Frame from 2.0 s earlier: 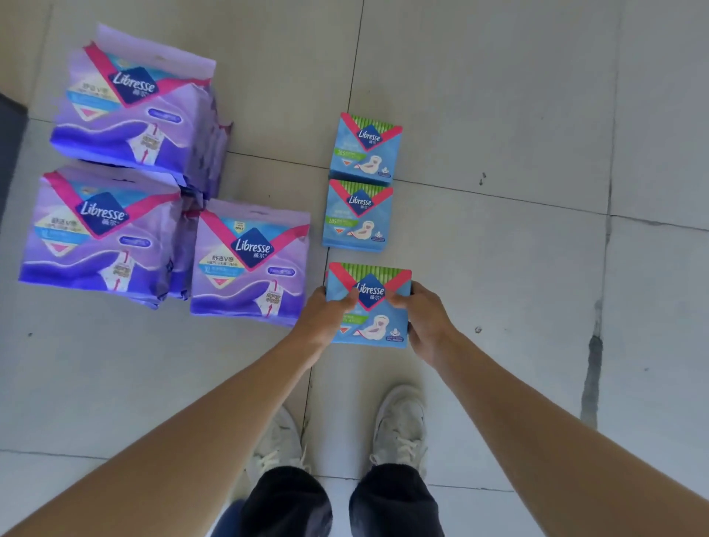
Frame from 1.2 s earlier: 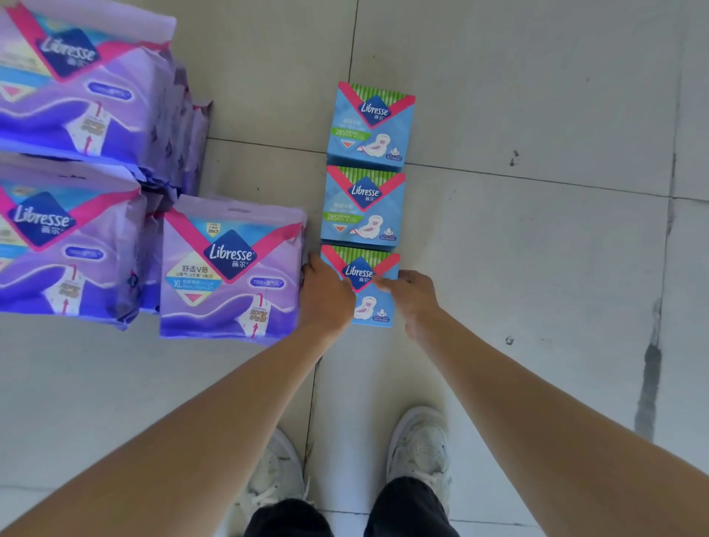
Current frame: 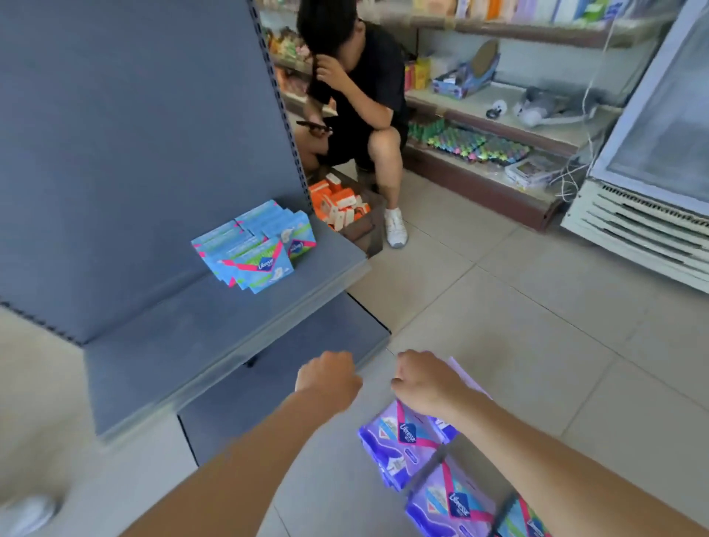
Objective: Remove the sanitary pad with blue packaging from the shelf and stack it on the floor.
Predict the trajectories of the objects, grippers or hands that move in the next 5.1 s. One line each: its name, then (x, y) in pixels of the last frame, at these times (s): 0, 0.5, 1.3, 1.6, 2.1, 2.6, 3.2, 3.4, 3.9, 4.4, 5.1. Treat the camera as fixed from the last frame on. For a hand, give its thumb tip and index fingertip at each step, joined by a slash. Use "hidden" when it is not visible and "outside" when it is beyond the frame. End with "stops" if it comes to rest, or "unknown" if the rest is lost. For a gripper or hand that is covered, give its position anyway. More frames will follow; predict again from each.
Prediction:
blue sanitary pad packs: (260, 265) (260, 265) (260, 265) (260, 265) (258, 259) (246, 265) (242, 272) (245, 276) (284, 304) (448, 384) (632, 516)
left hand: (355, 371)/(347, 368) (221, 387)/(217, 399) (233, 306)/(226, 320) (241, 285)/(223, 290) (252, 275)/(232, 272) (242, 278)/(226, 274) (236, 285)/(225, 284) (239, 288)/(228, 287) (278, 319)/(270, 315) (433, 391)/(421, 382) (607, 484)/(590, 481)
right hand: (401, 374)/(411, 380) (287, 347)/(286, 342) (276, 279)/(279, 271) (288, 259)/(290, 252) (266, 261)/(271, 246) (254, 273)/(264, 254) (249, 277)/(255, 255) (252, 279)/(260, 257) (293, 309)/(300, 284) (456, 388)/(467, 359) (635, 508)/(650, 519)

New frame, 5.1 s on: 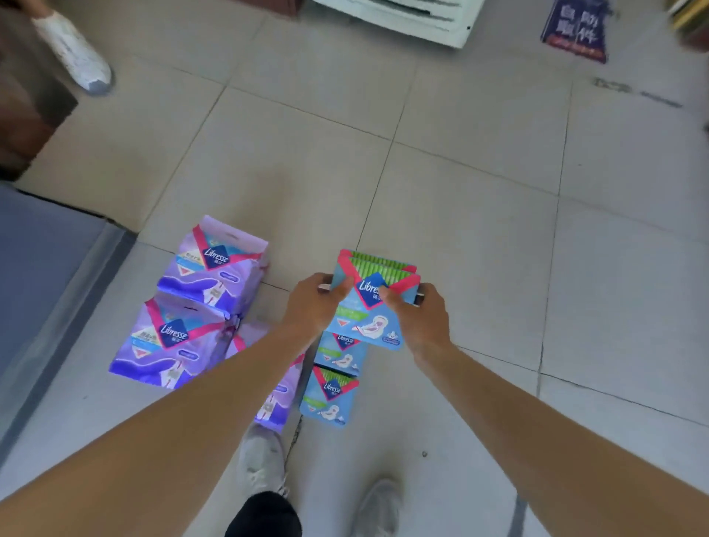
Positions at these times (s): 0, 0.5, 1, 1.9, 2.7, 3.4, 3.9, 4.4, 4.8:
blue sanitary pad packs: (373, 299) (361, 303) (362, 296) (344, 310) stops
left hand: (352, 278)/(342, 283) (351, 286)/(342, 295) (353, 282)/(330, 284) outside unknown
right hand: (378, 288)/(397, 289) (366, 292)/(371, 298) (372, 283)/(384, 297) outside unknown

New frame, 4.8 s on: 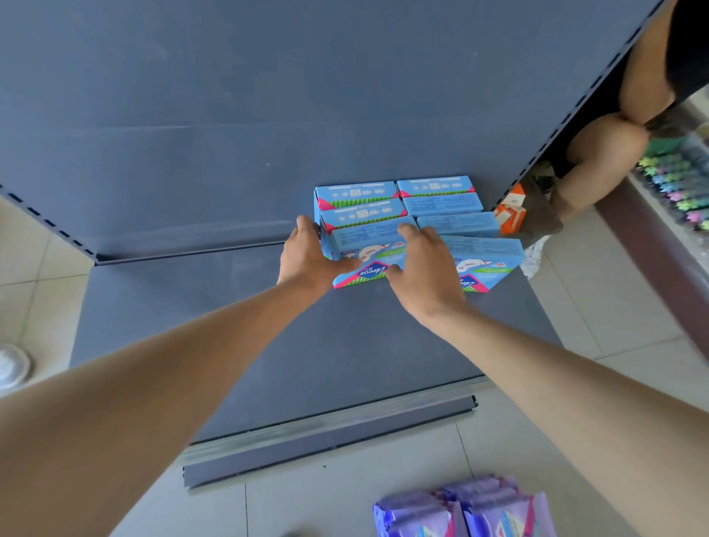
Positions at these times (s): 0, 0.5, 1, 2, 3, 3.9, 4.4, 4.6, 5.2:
blue sanitary pad packs: (367, 247) (359, 259) (343, 320) outside outside outside stops
left hand: (364, 262)/(321, 237) (351, 272)/(323, 244) (329, 323)/(322, 288) outside outside outside outside outside (294, 508)/(306, 499)
right hand: (393, 261)/(401, 225) (404, 258)/(413, 230) (362, 330)/(379, 286) outside outside outside outside outside (436, 534)/(456, 502)

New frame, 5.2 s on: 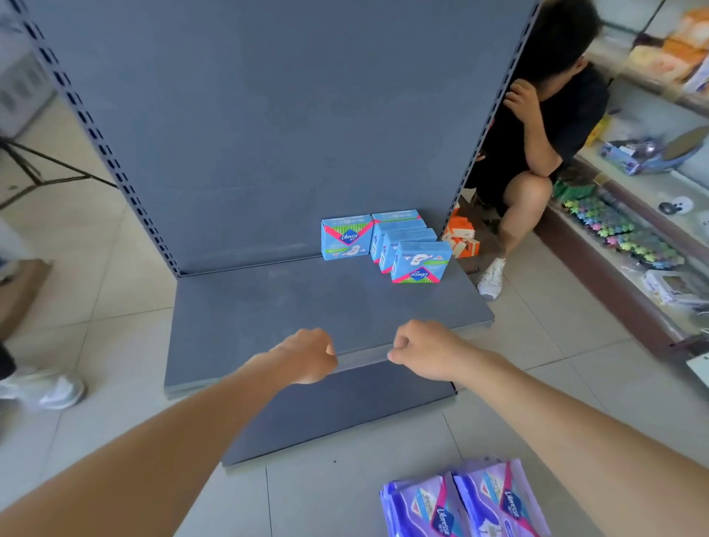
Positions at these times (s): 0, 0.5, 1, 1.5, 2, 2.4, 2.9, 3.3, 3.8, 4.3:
blue sanitary pad packs: (418, 259) (418, 259) (418, 259) (417, 254) (413, 255) (431, 270) (494, 345) (602, 507) outside outside
left hand: (325, 356)/(330, 362) (363, 302)/(362, 311) (408, 270)/(387, 259) (401, 267)/(383, 252) (398, 269)/(384, 254) (412, 278)/(403, 265) (466, 337)/(468, 332) (570, 466)/(559, 462) outside outside
right hand: (394, 350)/(408, 351) (421, 292)/(432, 301) (444, 268)/(456, 264) (424, 263)/(436, 250) (416, 267)/(425, 253) (435, 281)/(444, 269) (499, 367)/(510, 352) (598, 509)/(599, 510) outside outside

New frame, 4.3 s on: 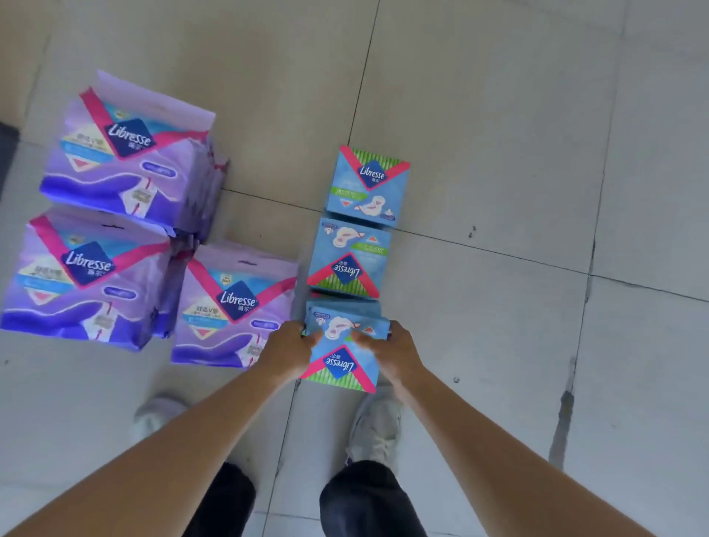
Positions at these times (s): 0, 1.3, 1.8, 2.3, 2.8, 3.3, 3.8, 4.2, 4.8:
blue sanitary pad packs: (345, 348) (333, 321) stops
left hand: (319, 326)/(310, 341) outside unknown
right hand: (345, 332)/(356, 329) outside unknown

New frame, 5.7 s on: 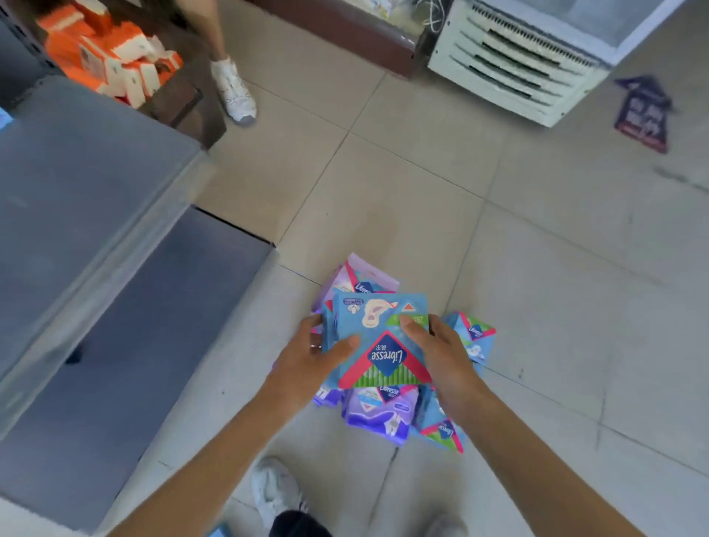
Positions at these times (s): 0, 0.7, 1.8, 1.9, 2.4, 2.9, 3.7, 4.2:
blue sanitary pad pack: (381, 340) (527, 443) (471, 375) (471, 376) (488, 378) hidden hidden hidden
left hand: (355, 338)/(339, 319) (511, 427)/(502, 413) (467, 362)/(457, 364) (466, 363)/(455, 366) (461, 352)/(449, 349) (310, 389)/(302, 389) outside outside
right hand: (399, 317)/(397, 317) (543, 430)/(540, 430) (479, 366)/(478, 371) (479, 367)/(477, 373) (510, 373)/(508, 363) (394, 390)/(403, 392) (41, 277)/(29, 276) outside/(19, 139)

